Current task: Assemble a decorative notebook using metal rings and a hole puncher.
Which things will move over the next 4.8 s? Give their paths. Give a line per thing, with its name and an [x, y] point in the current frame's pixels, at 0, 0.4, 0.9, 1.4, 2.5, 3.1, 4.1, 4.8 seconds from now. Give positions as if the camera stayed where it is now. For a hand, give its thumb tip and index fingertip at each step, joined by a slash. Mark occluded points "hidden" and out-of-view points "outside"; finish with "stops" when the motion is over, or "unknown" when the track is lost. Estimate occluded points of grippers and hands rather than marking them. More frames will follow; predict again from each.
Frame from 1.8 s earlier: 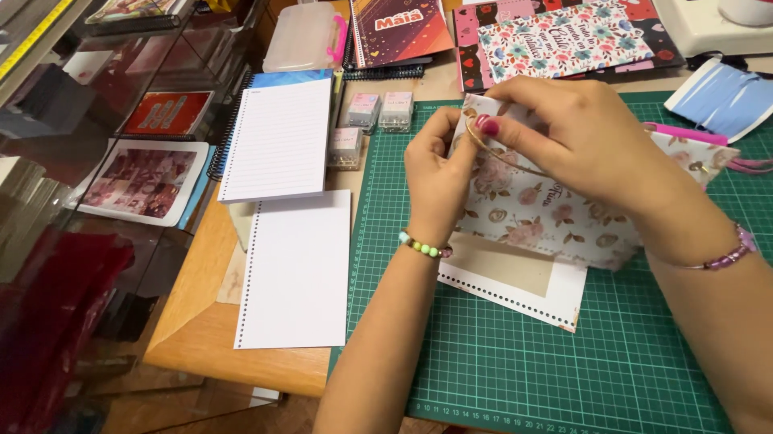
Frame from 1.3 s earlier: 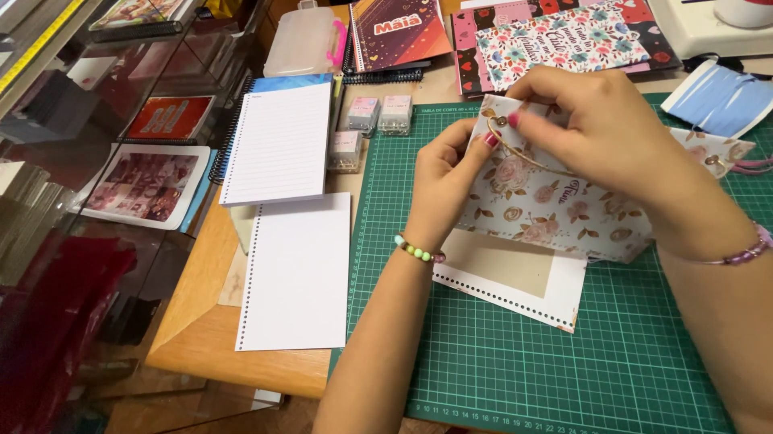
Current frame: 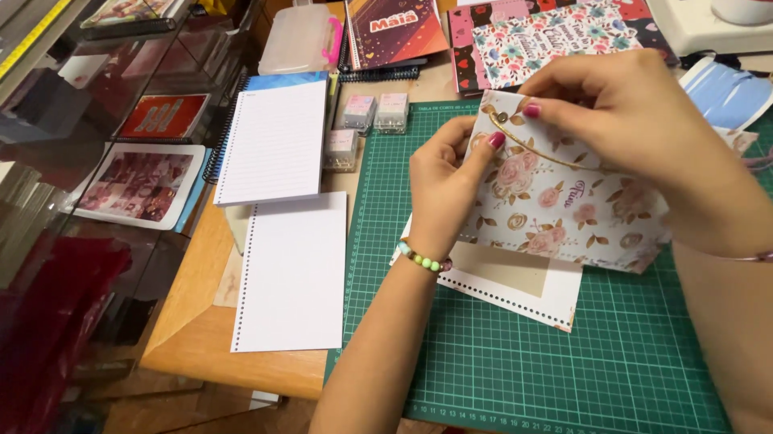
floral notebook cover with gold elastic: [589, 190] [598, 190] [597, 196] [582, 204] [567, 227] [565, 240] [500, 203] [493, 197]
pink-handled metal hole punch pliers: [655, 135] [655, 135] [655, 135] [655, 135] [655, 135] [655, 135] [655, 135] [632, 146]
left hand: [497, 136]/[497, 129] [502, 140]/[504, 132] [499, 137]/[501, 130] [504, 150]/[505, 145] [493, 170]/[495, 162] [501, 168]/[498, 154] [418, 150]/[415, 145] [413, 147]/[400, 133]
right hand: [526, 107]/[520, 106] [519, 103]/[531, 114] [536, 69]/[521, 90] [501, 96]/[525, 116] [502, 154]/[495, 150] [520, 153]/[490, 123] [603, 181]/[640, 142] [596, 179]/[646, 128]

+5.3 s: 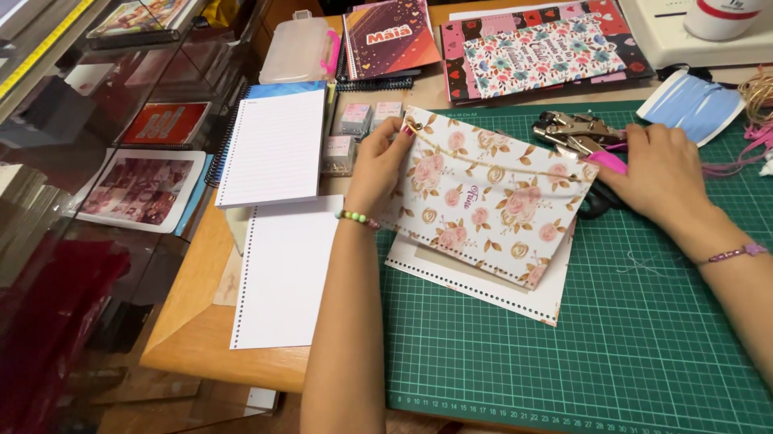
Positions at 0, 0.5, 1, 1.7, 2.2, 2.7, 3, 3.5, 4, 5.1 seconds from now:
floral notebook cover with gold elastic: [486, 197] [479, 192] [449, 105] [460, 123] [477, 127] [487, 129] [453, 123] [472, 116] [494, 140] [415, 69]
pink-handled metal hole punch pliers: [600, 142] [644, 91] [621, 90] [554, 86] [589, 75] [608, 83] [626, 85] [634, 91] [630, 112] [590, 77]
left hand: [411, 131]/[417, 136] [395, 127]/[395, 123] [400, 100]/[407, 89] [434, 128]/[449, 125] [445, 127]/[460, 127] [463, 130]/[469, 132] [479, 148]/[482, 149] [497, 154]/[494, 158] [512, 146]/[512, 144] [626, 155]/[539, 128]
right hand: [591, 164]/[633, 131] [623, 137]/[629, 99] unknown

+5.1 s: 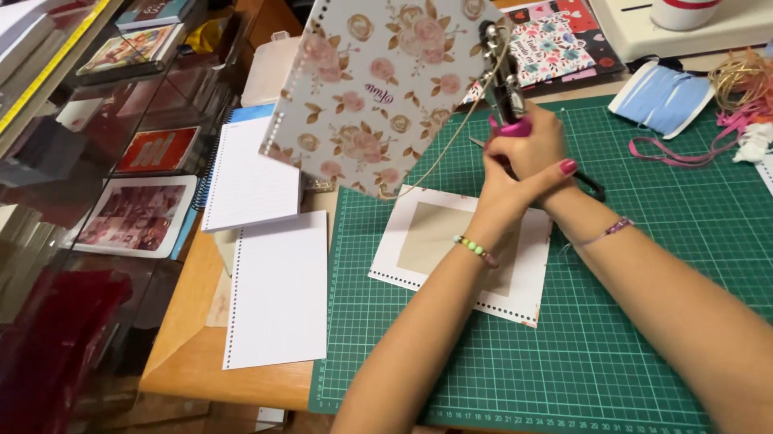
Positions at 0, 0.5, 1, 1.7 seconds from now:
left hand: [579, 162]/[504, 136] [567, 165]/[495, 142] [520, 135]/[492, 116] [450, 95]/[458, 92]

